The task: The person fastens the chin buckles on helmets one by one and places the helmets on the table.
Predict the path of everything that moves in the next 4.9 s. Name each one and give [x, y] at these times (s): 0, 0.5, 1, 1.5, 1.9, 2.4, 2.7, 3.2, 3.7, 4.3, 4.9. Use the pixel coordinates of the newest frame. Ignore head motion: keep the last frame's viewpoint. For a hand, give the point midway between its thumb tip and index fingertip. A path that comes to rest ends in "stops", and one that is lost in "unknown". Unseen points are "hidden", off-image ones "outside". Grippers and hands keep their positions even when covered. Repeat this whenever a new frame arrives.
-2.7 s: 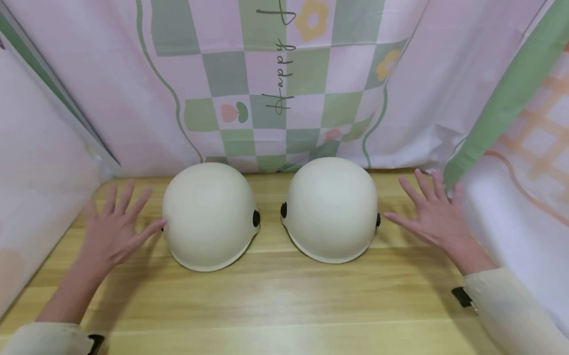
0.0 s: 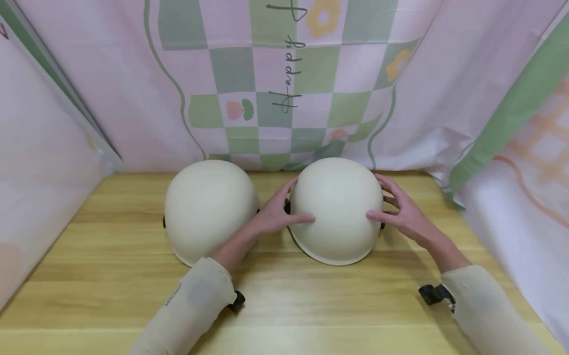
cream helmet with chin strap: [336, 210] [335, 211] [336, 208] [336, 207] [342, 207] [340, 204] [341, 203] [351, 201] [354, 201] [357, 202] [365, 201]
left hand: [317, 195] [318, 196] [319, 193] [321, 186] [326, 186] [322, 178] [322, 174] [330, 167] [333, 169] [339, 167] [326, 164]
right hand: [384, 192] [383, 196] [384, 195] [389, 197] [392, 197] [389, 193] [392, 194] [396, 185] [394, 186] [371, 179] [390, 177]

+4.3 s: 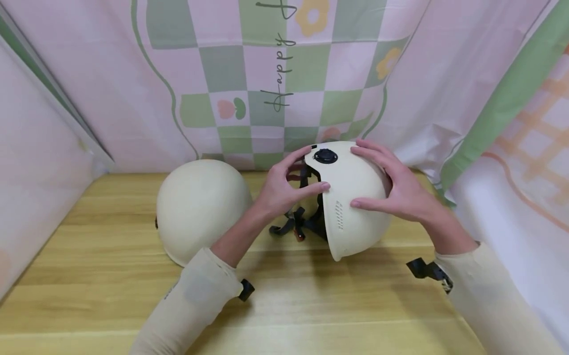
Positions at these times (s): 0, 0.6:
left hand: [331, 165] [317, 162]
right hand: [362, 176] [381, 175]

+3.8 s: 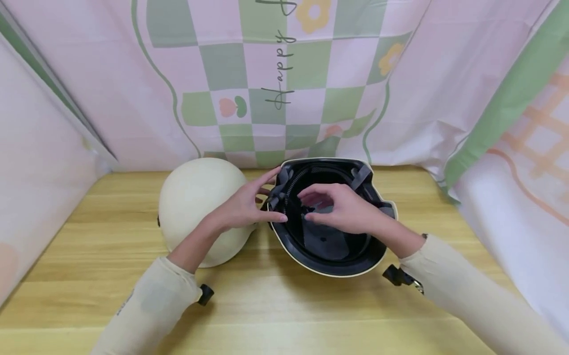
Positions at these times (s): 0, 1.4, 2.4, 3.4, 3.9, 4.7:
left hand: [295, 190] [294, 190] [283, 192] [278, 176] [271, 182] [273, 171]
right hand: [314, 208] [319, 230] [325, 215] [335, 215] [337, 215] [337, 202]

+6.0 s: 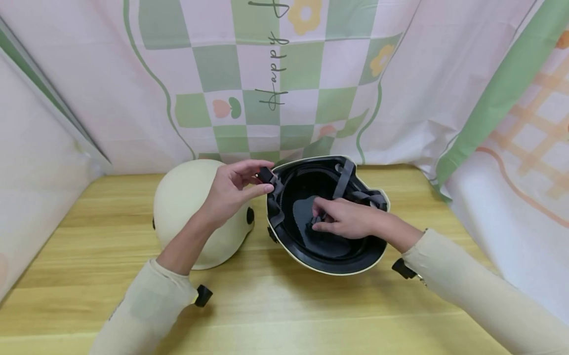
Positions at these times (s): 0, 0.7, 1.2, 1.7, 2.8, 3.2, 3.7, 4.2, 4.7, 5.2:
left hand: [283, 177] [296, 184] [307, 192] [308, 193] [309, 198] [310, 201] [310, 201] [311, 200] [305, 195] [309, 198]
right hand: [327, 222] [330, 213] [333, 204] [338, 200] [346, 188] [335, 185] [337, 193] [332, 196] stops

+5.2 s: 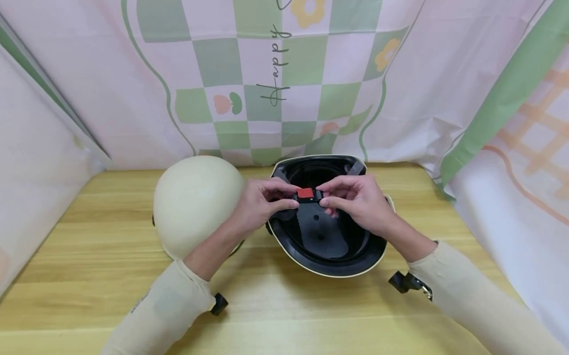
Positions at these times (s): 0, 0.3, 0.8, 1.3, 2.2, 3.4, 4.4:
left hand: [311, 196] [310, 197] [311, 199] [302, 199] [286, 189] stops
right hand: [332, 195] [330, 196] [331, 197] [335, 200] [340, 199] [388, 183] [396, 186]

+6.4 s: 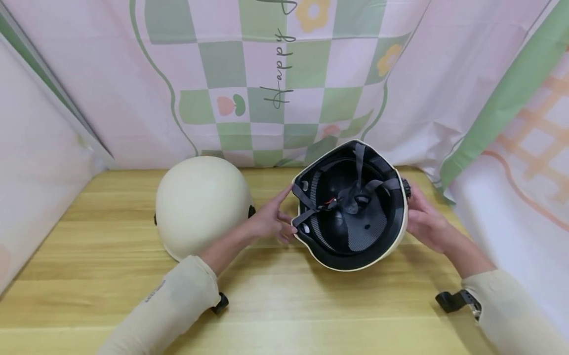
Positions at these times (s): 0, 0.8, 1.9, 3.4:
left hand: [305, 206] [309, 208] [328, 182] [358, 152]
right hand: [411, 191] [405, 186] [386, 171] [395, 183]

